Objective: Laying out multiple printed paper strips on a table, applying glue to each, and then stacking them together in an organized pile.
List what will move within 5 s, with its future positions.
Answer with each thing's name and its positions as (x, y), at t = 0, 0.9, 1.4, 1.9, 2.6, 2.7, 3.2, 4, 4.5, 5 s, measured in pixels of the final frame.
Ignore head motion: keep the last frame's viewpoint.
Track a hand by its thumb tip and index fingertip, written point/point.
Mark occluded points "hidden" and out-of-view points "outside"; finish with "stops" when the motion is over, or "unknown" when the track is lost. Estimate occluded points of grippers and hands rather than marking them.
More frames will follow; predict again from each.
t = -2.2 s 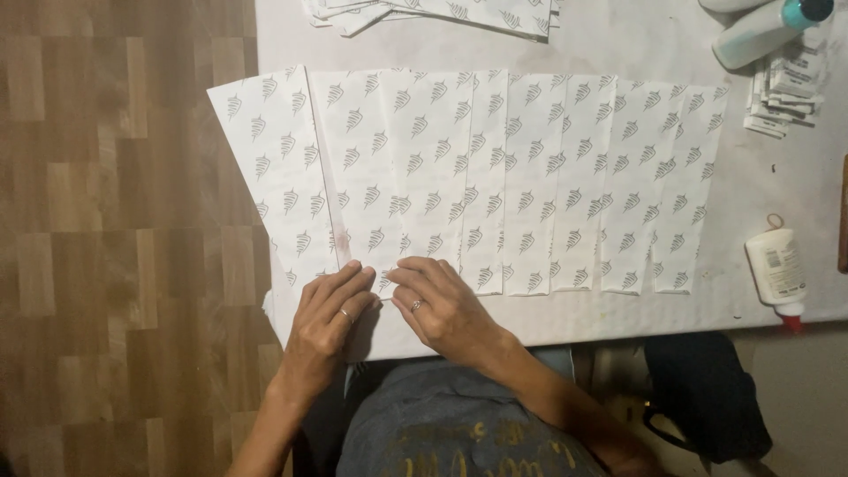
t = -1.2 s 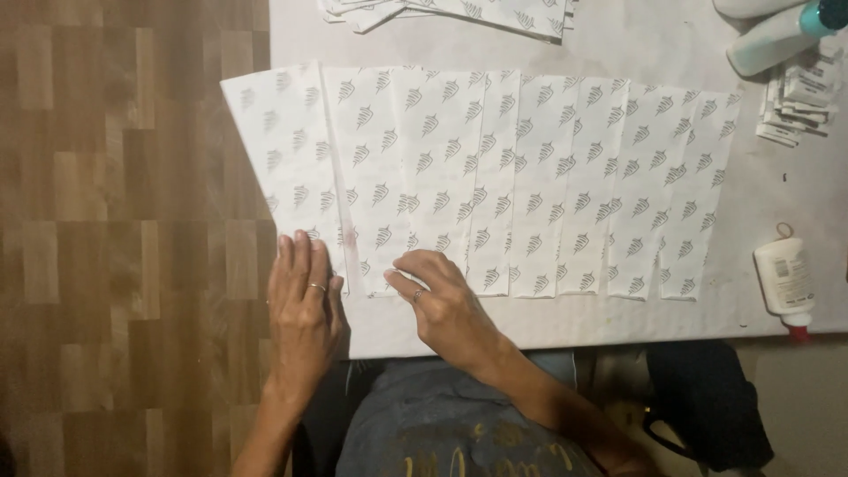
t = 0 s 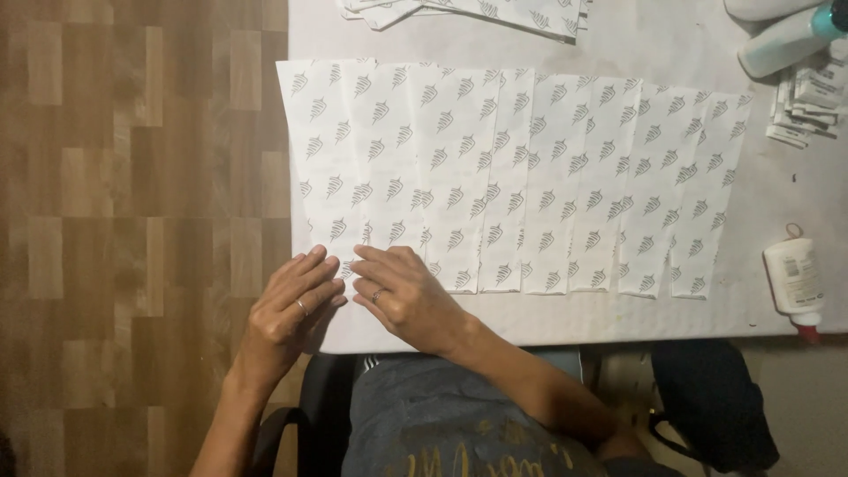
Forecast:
white glue bottle with red nozzle: (794, 280) (794, 280) (789, 303) (808, 309) (777, 321) (779, 323) (798, 332) (769, 322) (787, 330) (705, 313)
left hand: (347, 296)/(346, 285) (336, 283)/(341, 272) (576, 306)/(583, 283) (685, 283)/(680, 289) (672, 297)/(677, 282) (668, 302)/(674, 282) (678, 297)/(678, 284) (675, 283)/(679, 282) (654, 278)/(671, 276) (620, 302)/(635, 278)
right hand: (351, 294)/(355, 287) (366, 275)/(355, 270) (752, 296)/(784, 278) (783, 312)/(823, 306) (750, 326)/(791, 333) (751, 323)/(793, 331) (779, 331)/(815, 343) (748, 321)/(794, 335) (768, 342)/(797, 338) (687, 317)/(718, 317)

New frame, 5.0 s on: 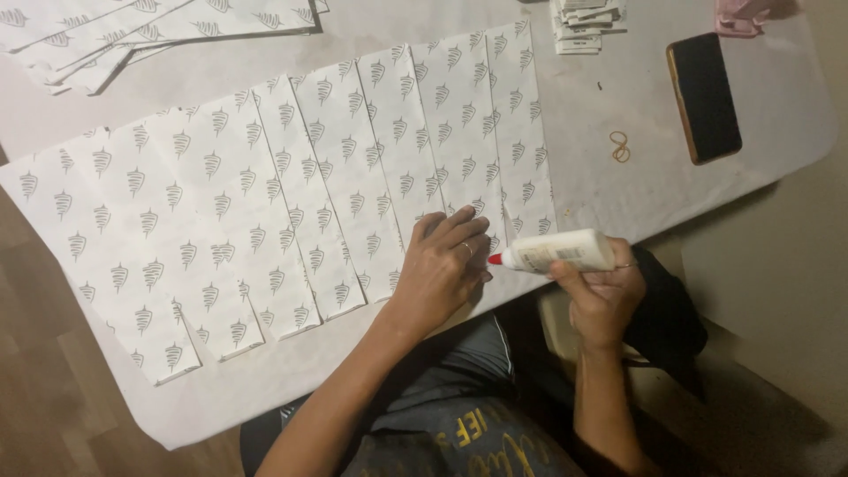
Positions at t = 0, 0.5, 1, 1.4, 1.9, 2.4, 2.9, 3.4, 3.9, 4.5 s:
white glue bottle with red nozzle: (556, 253) (576, 253) (584, 249) (529, 254) (501, 262) (485, 263) (502, 263) (439, 282) (456, 276) (473, 274)
left hand: (484, 269)/(486, 242) (483, 247)/(486, 238) (476, 244)/(488, 237) (429, 264)/(430, 256) (437, 276)/(431, 258) (422, 266)/(428, 257) (372, 281)/(382, 277) (393, 302)/(385, 278) (378, 285)/(384, 275) (328, 294)/(341, 289)
right hand: (552, 259)/(580, 248) (563, 261)/(598, 250) (576, 254)/(607, 247) (528, 261)/(559, 248) (499, 269)/(528, 250) (485, 270)/(513, 252) (498, 270)/(529, 252) (439, 294)/(461, 271) (453, 287)/(477, 265) (474, 285)/(501, 259)

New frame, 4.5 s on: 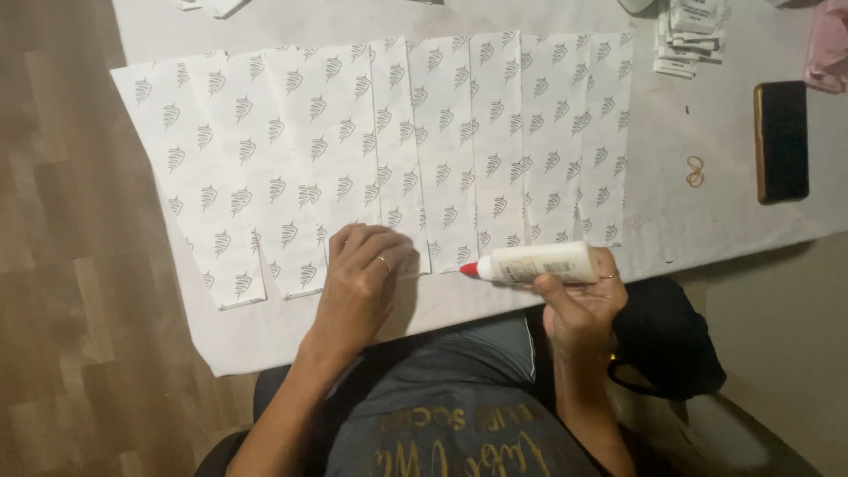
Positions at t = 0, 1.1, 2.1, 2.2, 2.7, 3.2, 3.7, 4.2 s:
white glue bottle with red nozzle: (537, 265) (466, 268) (416, 269) (396, 272) (422, 269) (452, 265) (358, 269) (381, 265)
left hand: (399, 256)/(414, 253) (403, 266)/(409, 258) (363, 293)/(358, 272) (362, 296)/(358, 270) (354, 275)/(358, 268) (331, 276)/(345, 269) (307, 302)/(303, 280) (307, 288)/(304, 279)
right hand: (537, 275)/(568, 256) (467, 281)/(491, 261) (419, 285)/(439, 258) (400, 288)/(420, 261) (424, 285)/(443, 259) (451, 277)/(474, 252) (358, 289)/(378, 260) (382, 283)/(401, 252)

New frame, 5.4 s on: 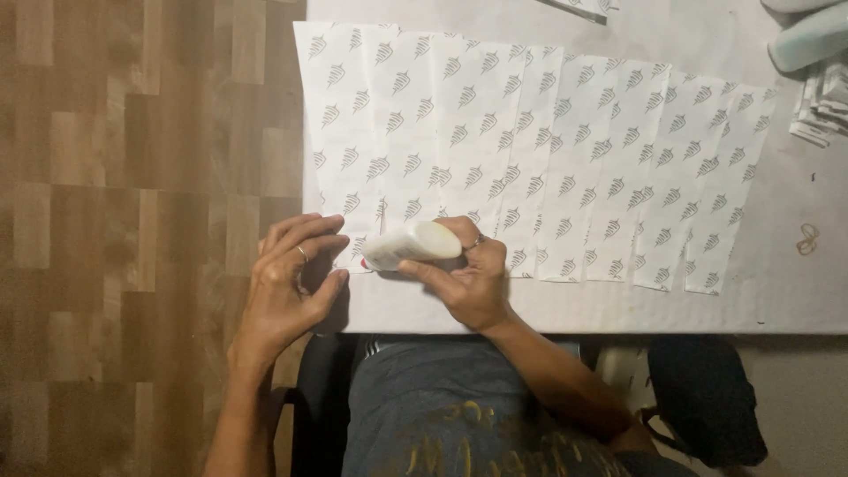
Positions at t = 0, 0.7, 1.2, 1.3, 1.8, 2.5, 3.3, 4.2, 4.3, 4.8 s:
white glue bottle with red nozzle: (412, 246) (417, 248) (449, 246) (516, 246) (794, 262) (820, 263) stops
left hand: (346, 274)/(347, 243) (350, 259)/(348, 240) (322, 252)/(349, 241) (333, 249)/(347, 237) (590, 288)/(588, 275) (683, 289)/(701, 280) (676, 272)/(676, 275) (662, 270)/(680, 251) (646, 274)/(677, 253) (649, 289)/(669, 253)
right hand: (404, 265)/(423, 237) (403, 267)/(426, 238) (444, 269)/(466, 240) (527, 259)/(547, 235) (804, 253)/(823, 233) (716, 289)/(723, 285) (715, 274)/(718, 277) (713, 268)/(726, 269) stops

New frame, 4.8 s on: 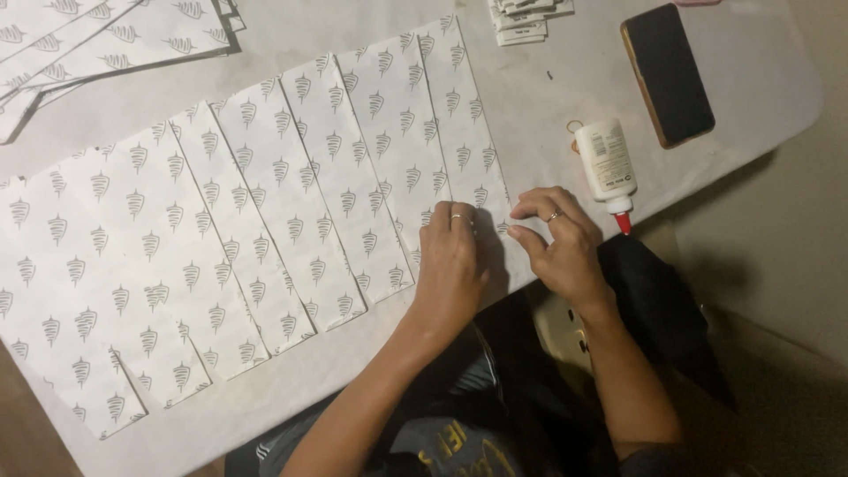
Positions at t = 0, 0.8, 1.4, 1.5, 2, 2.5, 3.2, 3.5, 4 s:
left hand: (482, 263)/(474, 223) (475, 262)/(488, 234) (426, 276)/(430, 271) (428, 279)/(430, 277) (430, 265)/(426, 271) (416, 275)/(418, 260) (412, 273)/(425, 257) (393, 293)/(400, 289) (372, 301)/(372, 296)
right hand: (509, 221)/(515, 216) (523, 207)/(516, 211) (461, 264)/(462, 264) (462, 260)/(461, 264) (456, 252)/(461, 255) (453, 248)/(456, 242) (450, 247)/(452, 240) (437, 265)/(436, 257) (406, 285)/(403, 281)

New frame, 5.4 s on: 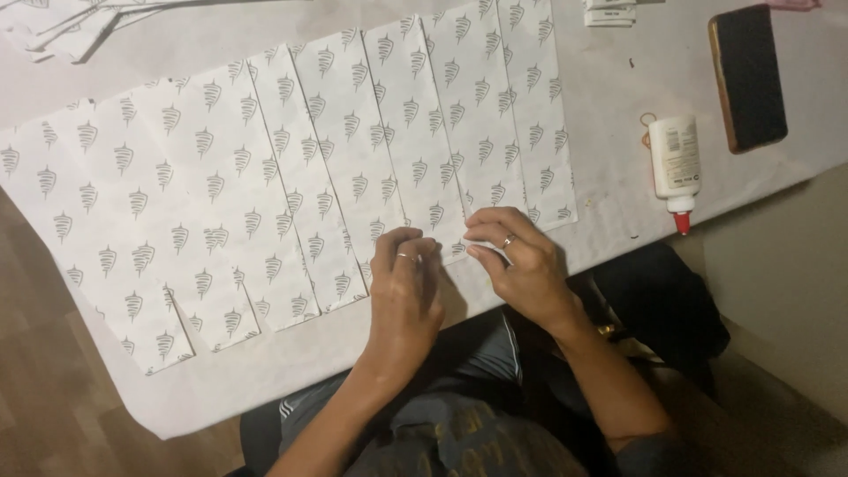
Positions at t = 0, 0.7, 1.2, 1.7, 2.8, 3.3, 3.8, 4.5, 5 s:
left hand: (437, 266)/(433, 262) (431, 267)/(439, 257) (379, 292)/(382, 282) (383, 297)/(384, 291) (382, 282)/(378, 276) (382, 279)/(378, 268) (326, 321)/(322, 300) (323, 316)/(322, 308) (331, 304)/(322, 302)
right hand: (468, 245)/(464, 237) (466, 246)/(468, 239) (406, 284)/(402, 275) (415, 278)/(412, 278) (415, 273)/(415, 259) (400, 276)/(408, 256) (364, 308)/(351, 287) (354, 304)/(348, 297) (359, 289)/(362, 287)

